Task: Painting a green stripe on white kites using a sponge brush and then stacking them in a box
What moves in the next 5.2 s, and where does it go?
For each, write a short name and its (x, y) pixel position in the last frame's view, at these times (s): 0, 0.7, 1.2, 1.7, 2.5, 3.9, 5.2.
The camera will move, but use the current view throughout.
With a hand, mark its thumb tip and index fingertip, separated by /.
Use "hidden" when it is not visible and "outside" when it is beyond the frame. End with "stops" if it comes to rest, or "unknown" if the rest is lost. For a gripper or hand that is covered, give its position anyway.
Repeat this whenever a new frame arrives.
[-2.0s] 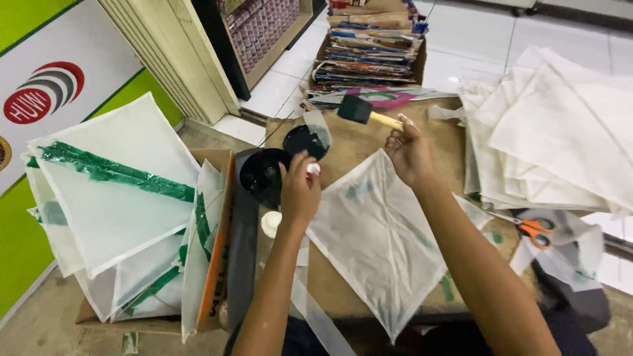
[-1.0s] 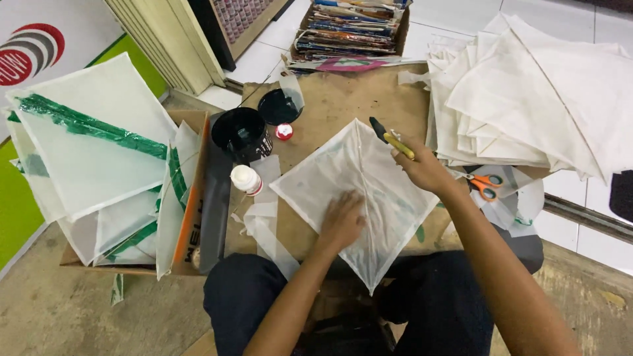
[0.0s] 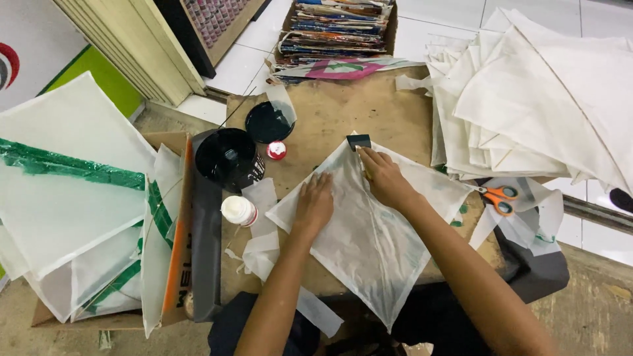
sponge brush with yellow handle: (361, 148) (357, 150) (354, 145) (353, 148) (352, 157) (357, 176) (366, 208)
left hand: (328, 194)/(332, 176) (325, 194)/(331, 177) (348, 207)/(336, 182) stops
right hand: (364, 174)/(355, 151) (360, 172)/(355, 146) (359, 162)/(354, 138) (357, 159)/(352, 134) (355, 170)/(350, 145) (363, 194)/(354, 166) (368, 229)/(361, 196)

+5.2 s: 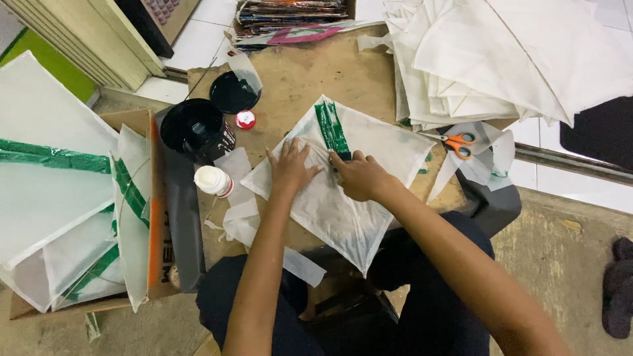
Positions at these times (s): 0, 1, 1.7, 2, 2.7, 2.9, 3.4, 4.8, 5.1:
sponge brush with yellow handle: (338, 163) (339, 176) (337, 181) (337, 188) (343, 205) (344, 206) (367, 171) (362, 159) (362, 161)
left hand: (319, 166)/(309, 144) (325, 175)/(322, 153) (334, 202)/(329, 171) (332, 203)/(329, 172) (326, 192)/(328, 171) (324, 183)/(328, 169) (335, 217)/(327, 184) (344, 219)/(324, 181) (351, 222)/(328, 184)
right hand: (341, 182)/(332, 153) (343, 193)/(335, 161) (337, 189)/(331, 163) (338, 197)/(333, 169) (344, 228)/(333, 198) (345, 225)/(334, 194) (369, 171)/(370, 146) (363, 155)/(366, 133) (362, 160)/(365, 138)

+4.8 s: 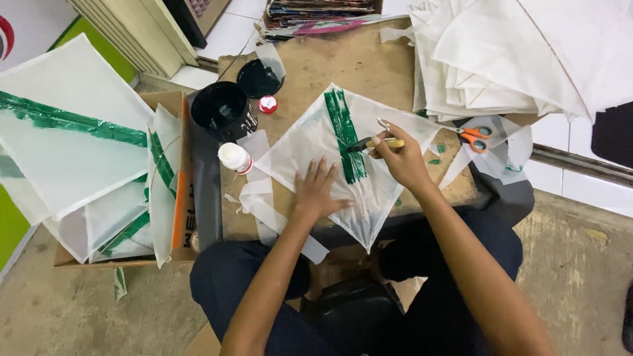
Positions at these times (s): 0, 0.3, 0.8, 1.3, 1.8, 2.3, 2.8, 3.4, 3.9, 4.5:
sponge brush with yellow handle: (373, 143) (373, 146) (358, 150) (356, 157) (362, 167) (358, 188) (354, 200) (354, 197) (352, 215) (357, 273)
left hand: (352, 202)/(336, 165) (359, 206)/(340, 169) (331, 172)/(325, 148) (333, 175)/(325, 152) (333, 176)/(325, 153) (333, 172)/(325, 153) (332, 176)/(325, 151) (342, 191)/(345, 179) stops
right hand: (373, 140)/(378, 119) (373, 144)/(377, 124) (351, 157)/(354, 141) (348, 166)/(348, 149) (349, 176)/(352, 158) (348, 195)/(350, 175) (344, 208)/(347, 187) (344, 207)/(348, 187) (343, 222)/(346, 204) (345, 282)/(346, 258)

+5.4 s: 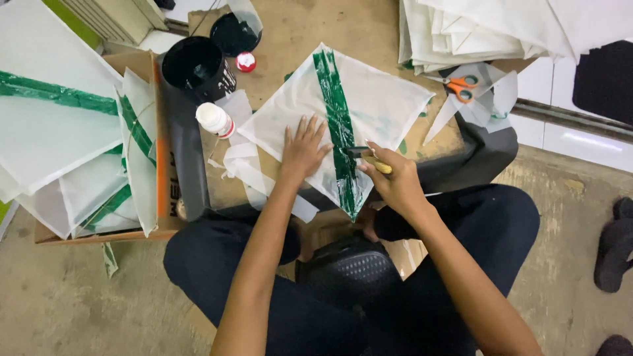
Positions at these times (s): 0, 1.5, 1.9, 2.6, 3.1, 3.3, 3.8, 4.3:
sponge brush with yellow handle: (368, 158) (361, 142) (332, 158) (330, 191) (340, 169) (328, 169) (334, 212) (346, 121)
white diamond kite: (338, 124) (326, 108) stops
left hand: (333, 143)/(325, 122) (319, 124)/(315, 105) (317, 139)/(313, 120) (314, 129)/(313, 118) (311, 130)/(313, 118) (311, 130)/(312, 118) (311, 128)/(313, 117) (303, 114)/(308, 106)
right hand: (359, 163)/(364, 140) (356, 150)/(357, 129) (321, 167)/(318, 148) (321, 199)/(317, 182) (330, 174)/(329, 156) (321, 177)/(317, 161) (325, 220)/(322, 205) (330, 127)/(337, 120)

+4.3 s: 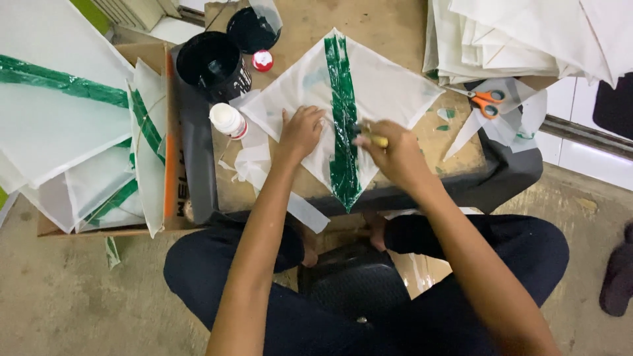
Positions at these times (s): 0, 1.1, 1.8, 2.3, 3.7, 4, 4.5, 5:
sponge brush with yellow handle: (369, 136) (337, 47) (340, 83) (344, 118) (357, 199) (378, 129) (315, 41) (277, 31)
left hand: (320, 120)/(325, 112) (329, 82)/(326, 67) (324, 77)/(325, 65) (325, 74)/(324, 63) (323, 128)/(327, 118) (312, 105)/(314, 96) (256, 67)/(258, 58) (239, 57)/(240, 48)
right hand: (351, 142)/(359, 135) (331, 53)/(333, 39) (332, 88)/(333, 79) (334, 120)/(336, 108) (339, 206)/(342, 198) (373, 128)/(372, 124) (329, 35)/(335, 14) (283, 30)/(303, 22)

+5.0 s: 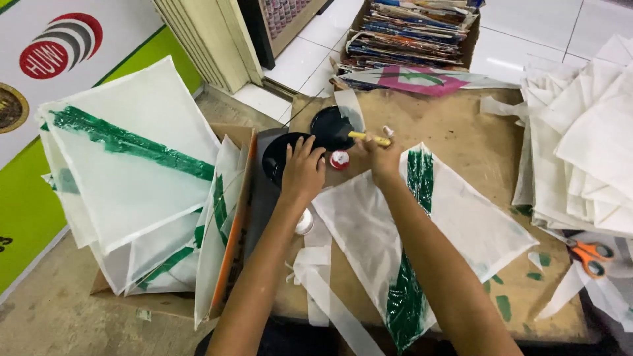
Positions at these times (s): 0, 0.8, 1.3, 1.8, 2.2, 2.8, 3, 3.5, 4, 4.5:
sponge brush with yellow handle: (360, 135) (355, 149) stops
white diamond kite: (419, 235) (415, 237) (403, 246) (481, 248) (420, 294) outside (26, 322) (71, 239) (99, 199) (156, 201)
left hand: (322, 160)/(324, 150) (386, 201)/(389, 188) (394, 224)/(393, 209) (400, 210)/(390, 182) (262, 222)/(224, 185) outside outside (31, 302)/(29, 302) (58, 258)/(56, 256) (127, 225)/(127, 221)
right hand: (366, 136)/(385, 129) (451, 203)/(460, 176) (473, 219)/(482, 197) (602, 233)/outside (628, 253)/outside (188, 214)/(151, 198) (167, 189)/(125, 168) (161, 168)/(136, 140) (193, 191)/(174, 155) (235, 197)/(228, 163)

